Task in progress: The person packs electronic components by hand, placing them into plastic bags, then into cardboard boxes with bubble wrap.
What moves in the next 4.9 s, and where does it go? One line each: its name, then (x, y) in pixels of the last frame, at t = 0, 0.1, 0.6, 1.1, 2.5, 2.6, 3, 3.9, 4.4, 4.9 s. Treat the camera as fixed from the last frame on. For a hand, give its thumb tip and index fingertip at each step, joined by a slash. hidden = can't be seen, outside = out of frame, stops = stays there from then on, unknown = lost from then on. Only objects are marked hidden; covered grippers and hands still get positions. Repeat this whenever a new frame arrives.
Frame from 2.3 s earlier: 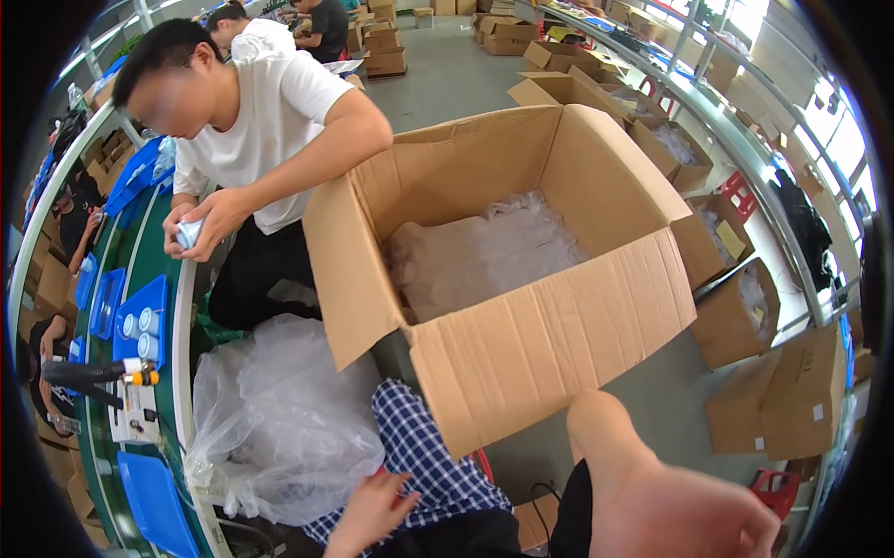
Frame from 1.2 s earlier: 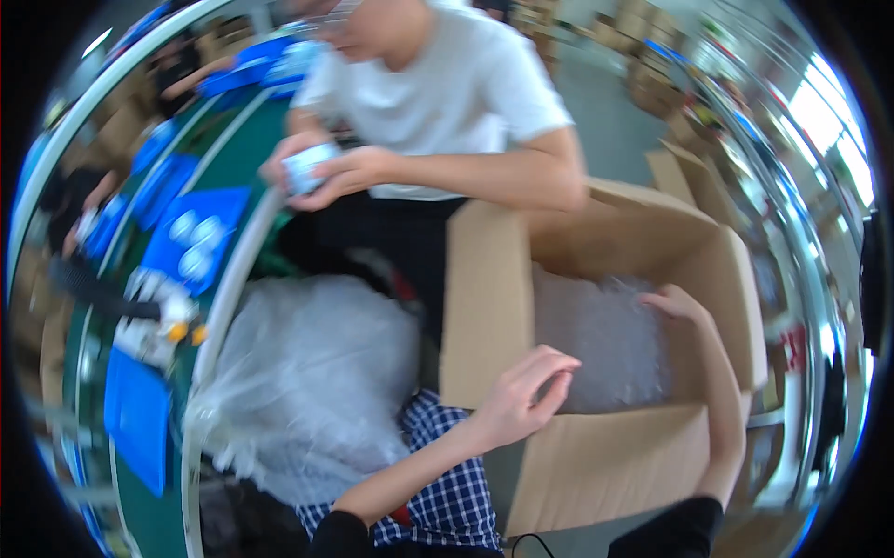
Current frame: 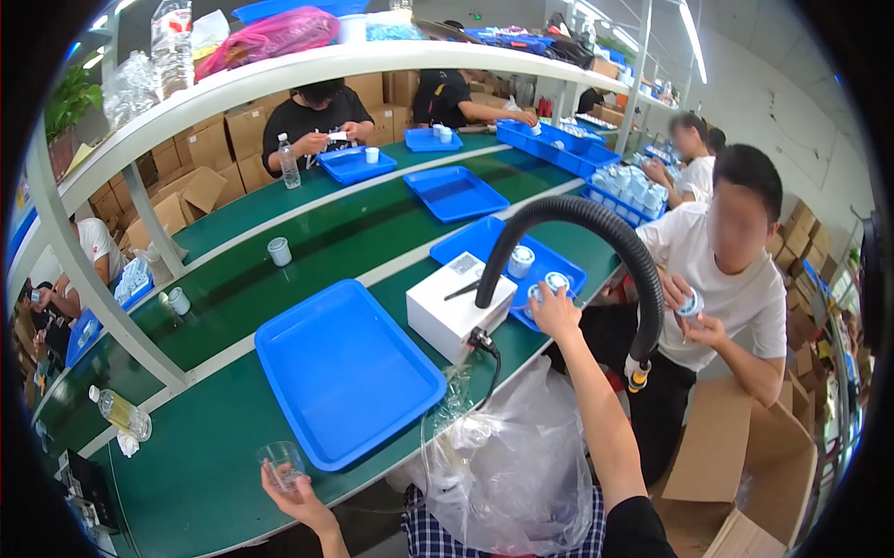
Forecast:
light blue cylindrical component with wires: (538, 294) (535, 297) (595, 369) (601, 367) (570, 521) (554, 533) (557, 534) (581, 557) outside outside
clear plastic cup housing: (282, 467) (289, 466) (288, 459) (290, 446) (532, 553) (549, 550) (556, 547) outside outside outside
left hand: (297, 476)/(263, 462) (307, 477)/(267, 462) (305, 467)/(271, 453) (305, 449)/(274, 436) outside/(533, 529) outside/(546, 532) outside/(559, 534) outside/(595, 543) outside/(606, 540) outside/(604, 546)
right hand: (531, 302)/(543, 284) (527, 307)/(541, 285) (585, 386)/(612, 367) (623, 373)/(601, 372) (583, 555)/(577, 502) outside/(568, 506) outside/(571, 501) outside/(587, 522) outside/(600, 539) outside/(595, 536)

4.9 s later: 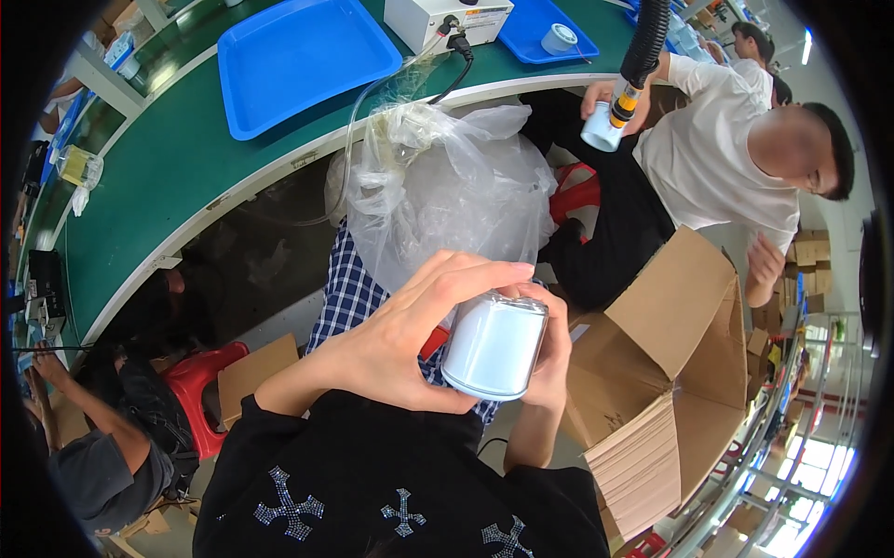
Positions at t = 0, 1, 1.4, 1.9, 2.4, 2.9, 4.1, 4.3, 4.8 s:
light blue cylindrical component with wires: (494, 346) (503, 353) (501, 350) (497, 352) (509, 345) (509, 332) (511, 327) (513, 330) (504, 324)
clear plastic cup housing: (496, 340) (504, 347) (502, 345) (498, 347) (510, 340) (509, 326) (511, 322) (513, 325) (505, 319)
left hand: (473, 385)/(523, 272) (471, 391)/(533, 286) (468, 383)/(522, 282) (464, 390)/(520, 288) (478, 383)/(517, 301) (479, 375)/(511, 287) (480, 366)/(518, 286) (479, 368)/(517, 288) (466, 364)/(501, 276)
right hand: (472, 380)/(516, 286) (491, 406)/(551, 306) (479, 392)/(532, 307) (486, 398)/(539, 309) (515, 386)/(551, 295) (607, 348)/(575, 331) (579, 345)/(562, 322) (561, 364)/(578, 316) (634, 306)/(615, 296)

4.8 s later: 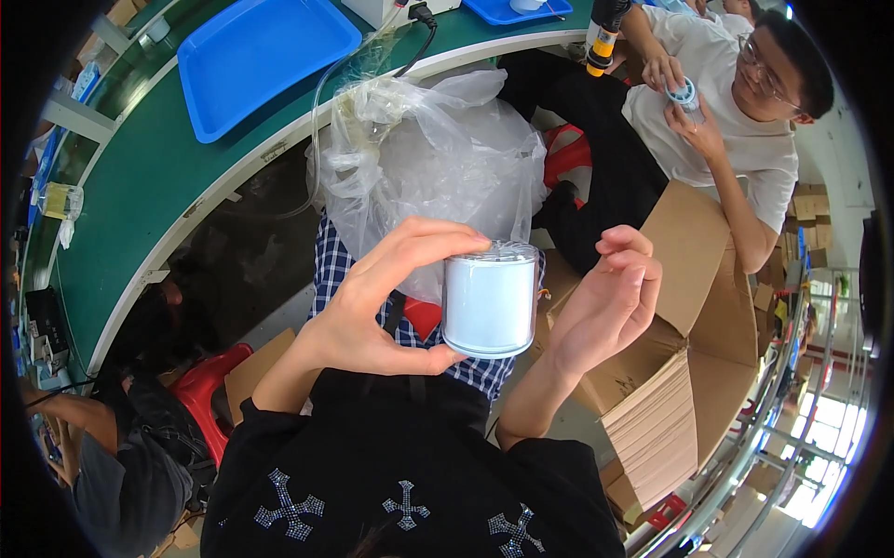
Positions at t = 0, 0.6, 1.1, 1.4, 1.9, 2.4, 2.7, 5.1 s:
light blue cylindrical component with wires: (490, 301) (572, 92) (505, 158) (503, 262) (508, 299) (505, 305) (492, 282) hidden
clear plastic cup housing: (490, 296) (572, 90) (504, 152) (504, 256) (508, 293) (505, 299) (492, 277) hidden
left hand: (454, 348)/(480, 249) (568, 121)/(561, 75) (493, 209)/(480, 112) (473, 312)/(483, 208) (466, 329)/(478, 245) (465, 329)/(476, 254) (450, 304)/(459, 231) (685, 452)/(661, 454)
right hand: (634, 271)/(612, 261) (589, 96)/(575, 83) (570, 207)/(552, 194) (607, 251)/(529, 192) (635, 322)/(528, 244) (626, 318)/(523, 254) (595, 276)/(502, 222) (665, 336)/(663, 338)

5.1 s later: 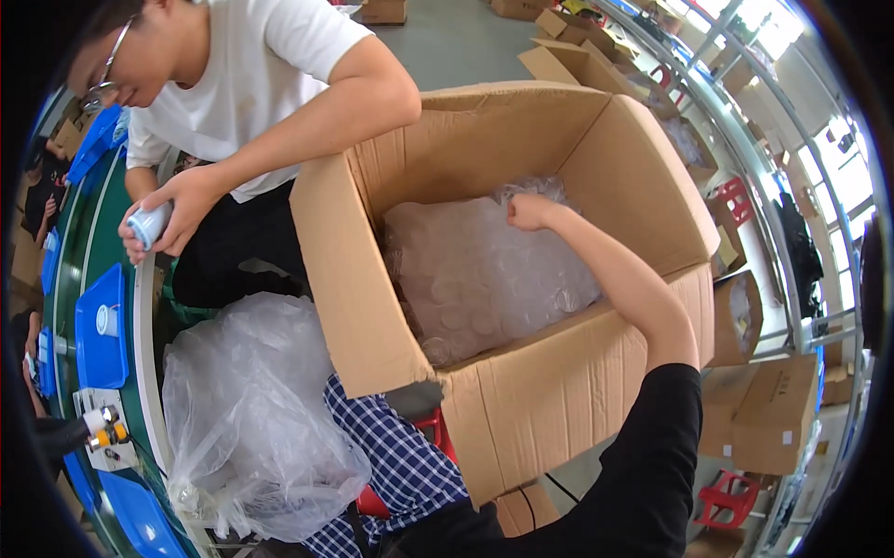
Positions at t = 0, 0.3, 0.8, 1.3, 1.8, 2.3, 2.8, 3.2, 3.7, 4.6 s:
clear plastic cup housing: hidden hidden hidden (516, 240) (261, 508) (247, 516) (259, 498) outside outside outside
small clear plastic wrapper bag: hidden hidden hidden (478, 245) (248, 499) (239, 513) (229, 493) hidden hidden hidden
left hand: outside (330, 535)/(325, 521) (297, 511)/(293, 504) (292, 489)/(296, 457) (241, 504)/(252, 473) (251, 515)/(249, 496) (246, 511)/(246, 488) outside/(209, 555) outside/(230, 551) outside
right hand: (513, 225)/(517, 224) (587, 253)/(591, 241) (583, 269)/(592, 238) (527, 254)/(515, 209) (245, 490)/(235, 491) (239, 525)/(212, 515) (223, 496)/(226, 492) (305, 430)/(300, 424) (229, 455)/(231, 453) unknown

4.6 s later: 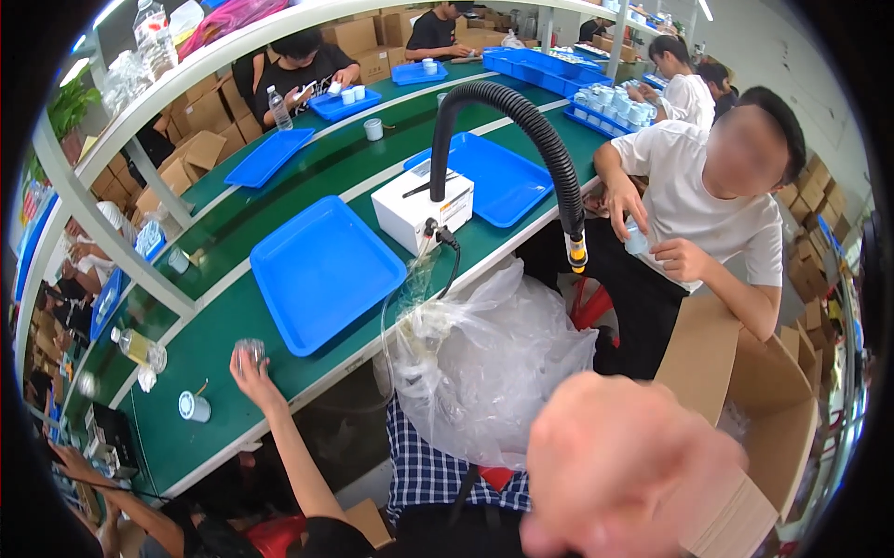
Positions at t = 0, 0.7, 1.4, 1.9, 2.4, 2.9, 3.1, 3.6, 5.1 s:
left hand: (232, 371)/(228, 365) (237, 354)/(230, 356) (257, 351)/(242, 351) (258, 349)/(244, 351) (255, 346)/(242, 347) (255, 347)/(240, 349) (259, 349)/(241, 350) (259, 352)/(244, 351) (263, 363)/(226, 338)
right hand: (564, 490)/(572, 479) (727, 555)/(712, 537) (569, 442)/(573, 431) (565, 416)/(574, 397) (564, 394)/(572, 383) (557, 390)/(565, 382) (558, 389)/(567, 382) (561, 391)/(570, 382) (553, 390)/(563, 383)

